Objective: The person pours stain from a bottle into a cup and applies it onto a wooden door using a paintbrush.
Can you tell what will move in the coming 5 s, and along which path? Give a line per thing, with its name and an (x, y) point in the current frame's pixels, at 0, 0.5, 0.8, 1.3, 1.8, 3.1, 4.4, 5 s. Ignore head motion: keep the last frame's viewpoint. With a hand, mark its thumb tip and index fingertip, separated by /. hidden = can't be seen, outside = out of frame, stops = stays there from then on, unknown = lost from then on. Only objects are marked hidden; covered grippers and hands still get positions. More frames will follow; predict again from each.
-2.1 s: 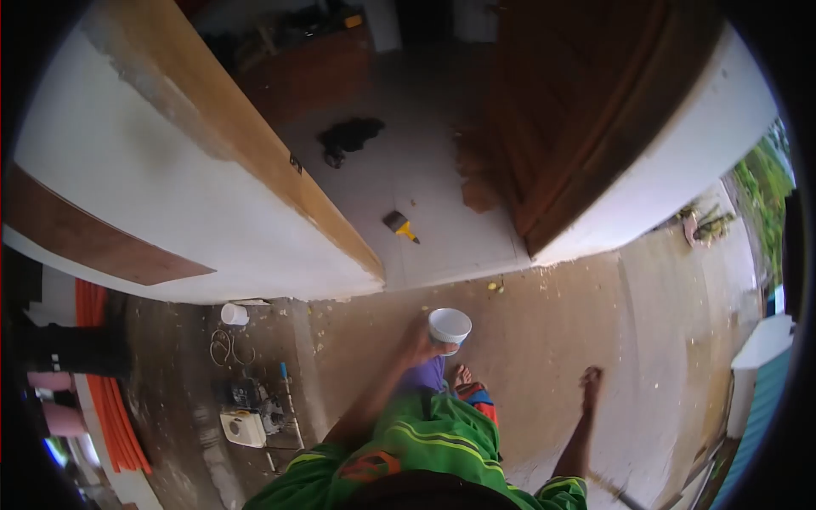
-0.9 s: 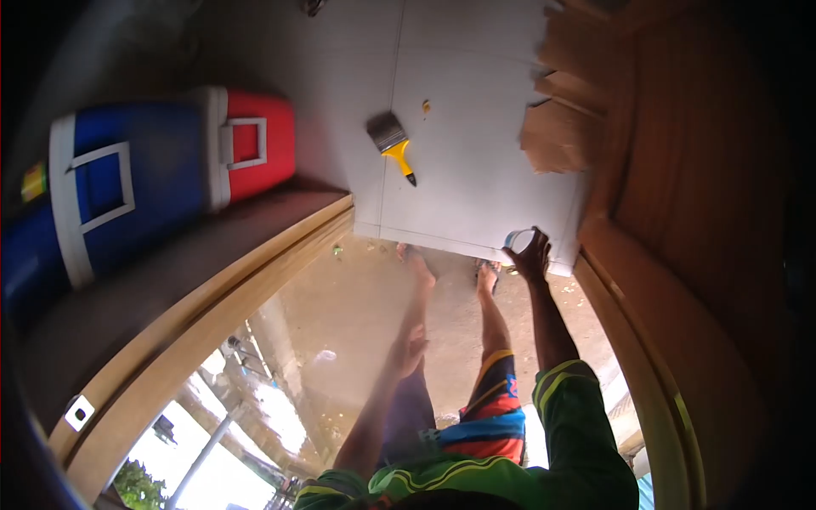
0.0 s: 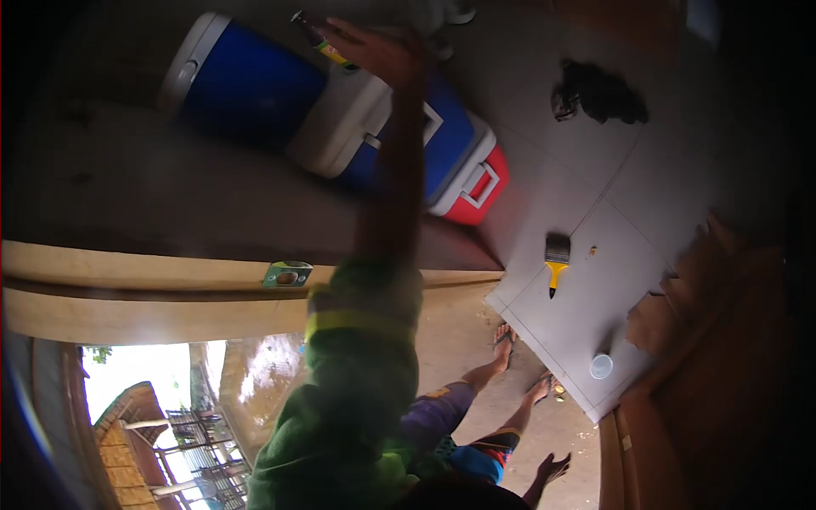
stain bottle with yellow label: (326, 45) (327, 36) (382, 26) (376, 314) (338, 280) (307, 354) (321, 339) (312, 355)
small bottle cap: (298, 17) (297, 18) (326, 6) (313, 295) hidden (297, 279) (323, 253) (385, 267)
left hand: (413, 19)/(333, 24) (352, 31)/(328, 40) (421, 25)/(378, 27) (404, 356)/(384, 292) (283, 316)/(325, 269) (285, 368)/(316, 348) (322, 364)/(318, 326) (339, 392)/(291, 339)
right hand: (552, 455)/(573, 453) (514, 480)/(529, 477) (548, 453)/(559, 448) (400, 369)/(399, 303) (381, 307)/(327, 233) (254, 229)/(268, 220) (256, 242)/(257, 220) (234, 295)/(260, 268)

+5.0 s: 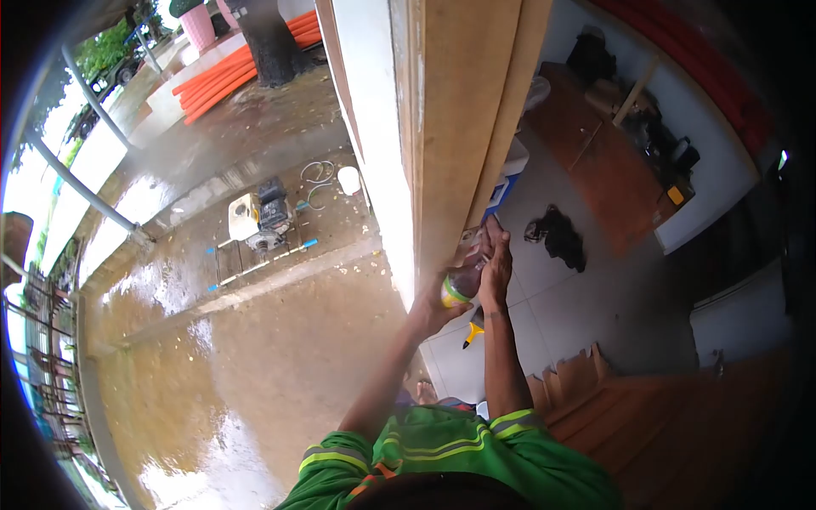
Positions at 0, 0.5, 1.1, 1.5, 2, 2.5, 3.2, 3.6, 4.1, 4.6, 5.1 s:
small white plastic cup: (483, 409) (483, 409) (483, 409) (483, 409) (483, 409) (488, 391) (487, 379) stops
stain bottle with yellow label: (462, 280) (468, 326) (437, 347) (442, 339) (478, 352) (482, 362) (480, 360) (486, 369) (492, 366) (497, 368) (488, 362)
small bottle cap: (506, 258) (539, 280) (484, 287) (464, 290) (447, 292) stops
left hand: (469, 307)/(456, 265) (474, 350)/(459, 307) (438, 363)/(441, 337) (445, 350)/(446, 330) (474, 360)/(482, 345) (474, 365)/(487, 356) (472, 359)/(486, 354) (477, 373)/(490, 363) (488, 344)/(493, 333) (486, 340)/(492, 331) (475, 367)/(490, 352)
right hand: (508, 232)/(483, 224) (567, 269)/(544, 266) (484, 362)/(470, 357) (468, 333)/(456, 328) (465, 383)/(468, 381) (479, 387)/(500, 395) (449, 393)/(464, 395) (481, 371)/(489, 375) (495, 363)/(503, 366) (499, 366)/(507, 369) (485, 360)/(496, 361)

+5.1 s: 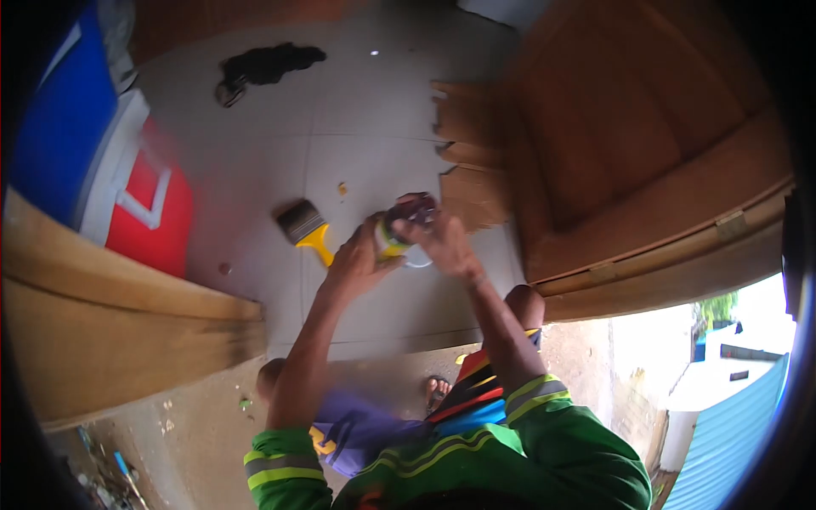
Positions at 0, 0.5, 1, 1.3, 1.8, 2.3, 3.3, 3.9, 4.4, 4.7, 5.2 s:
stain bottle with yellow label: (404, 224) (460, 248) (449, 254) (449, 256) (448, 257) (447, 255) (433, 240) (435, 234) (438, 245) (439, 253) (444, 257)
left hand: (401, 261)/(378, 214) (378, 274)/(363, 232) (359, 277)/(344, 246) (360, 275)/(344, 242) (351, 264)/(330, 235) (347, 262)/(326, 235) (351, 263)/(331, 237) (346, 263)/(326, 238) (345, 263)/(326, 235) (345, 263)/(325, 235) (339, 262)/(321, 239)
right hand: (398, 226)/(410, 201) (446, 268)/(466, 233) (455, 271)/(457, 245) (458, 273)/(456, 242) (459, 264)/(456, 243) (461, 259)/(454, 239) (440, 241)/(431, 227) (435, 238)/(431, 228) (448, 249)/(439, 233) (452, 258)/(442, 234) (454, 269)/(454, 238)

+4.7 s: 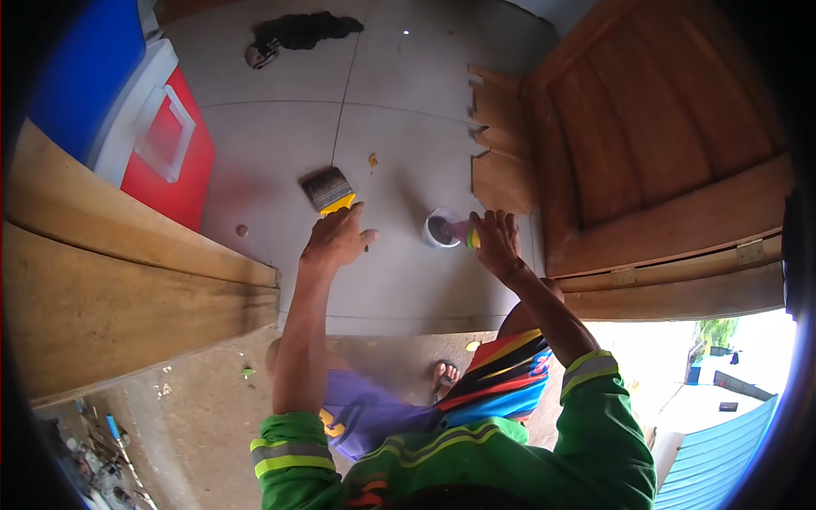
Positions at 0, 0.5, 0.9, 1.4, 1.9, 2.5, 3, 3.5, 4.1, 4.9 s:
small white plastic cup: (442, 228) (442, 228) (442, 228) (442, 228) (442, 228) (442, 228) (448, 226) (571, 286) hidden hidden
stain bottle with yellow label: (471, 235) (477, 239) (473, 242) (296, 197) (274, 200) stops
yellow-handled paintbrush: (337, 201) (337, 201) (337, 201) (329, 203) (419, 180) (549, 221) (541, 242) (606, 362) (674, 462) (670, 436)
left hand: (376, 234)/(357, 203) (370, 232)/(351, 206) (372, 232)/(355, 201) (319, 205)/(284, 189) (292, 200)/(259, 195) (306, 218)/(284, 213) (457, 244)/(441, 201) (592, 328)/(579, 226) unknown
right hand: (481, 242)/(475, 216) (482, 253)/(487, 222) (462, 259)/(485, 230) (321, 230)/(340, 192) (426, 219)/(428, 206) (552, 232)/(557, 227) (547, 262)/(553, 244) (618, 382)/(617, 376) (697, 455)/(685, 462) (696, 430)/(682, 441)

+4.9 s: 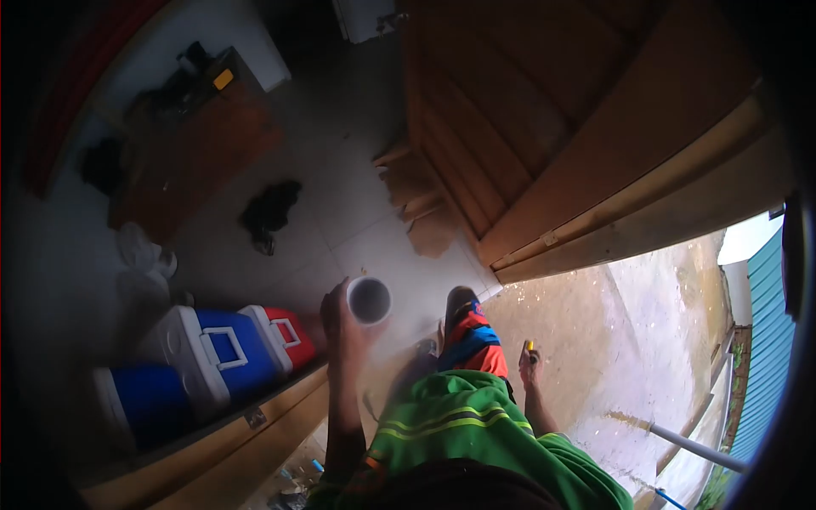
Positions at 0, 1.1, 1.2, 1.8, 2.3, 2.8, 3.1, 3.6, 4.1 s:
small white plastic cup: (367, 301) (421, 33) (415, 24) (390, 33) (369, 83) (397, 168) (413, 193) (423, 205) (415, 177)
yellow-handled paintbrush: (532, 349) hidden hidden (445, 145) (339, 175) (344, 202) (374, 202) (382, 179) (411, 188)
left hand: (384, 316)/(352, 280) (419, 52)/(428, 28) (413, 38)/(428, 21) (374, 45)/(410, 30) (354, 94)/(388, 83) (387, 174)/(412, 169) (404, 197)/(425, 194) (415, 208)/(436, 202) (397, 133)/(410, 134)
right hand: (524, 350)/(524, 355) (490, 232)/(486, 249) (480, 222)/(473, 239) (452, 135)/(447, 147) (328, 167)/(339, 176) (330, 191)/(333, 192) (359, 193)/(362, 193) (367, 167)/(372, 176) (411, 188)/(411, 193)

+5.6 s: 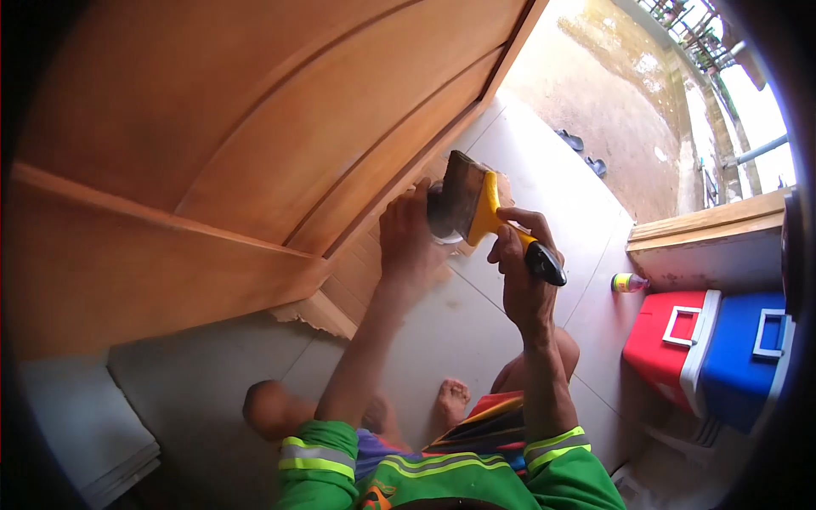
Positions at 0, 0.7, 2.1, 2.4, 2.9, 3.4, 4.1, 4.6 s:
small white plastic cup: (441, 214) (426, 233) (455, 242) (460, 247) (458, 251) (420, 234) (393, 247) (393, 247)
yellow-handled paintbrush: (486, 209) (511, 251) (570, 278) (550, 278) (508, 267) (458, 227) (451, 239) (470, 114)
left hand: (453, 234)/(427, 181) (444, 251)/(414, 184) (456, 267)/(458, 201) (461, 273)/(480, 216) (460, 275)/(463, 209) (429, 258)/(415, 208) (368, 308)/(347, 283) unknown
right hand: (506, 229)/(503, 216) (540, 284)/(537, 264) (639, 225)/(607, 249) (610, 211)/(591, 235) (520, 216)/(534, 232) (471, 198)/(479, 216) (495, 242)/(476, 239) (507, 175)/(494, 145)

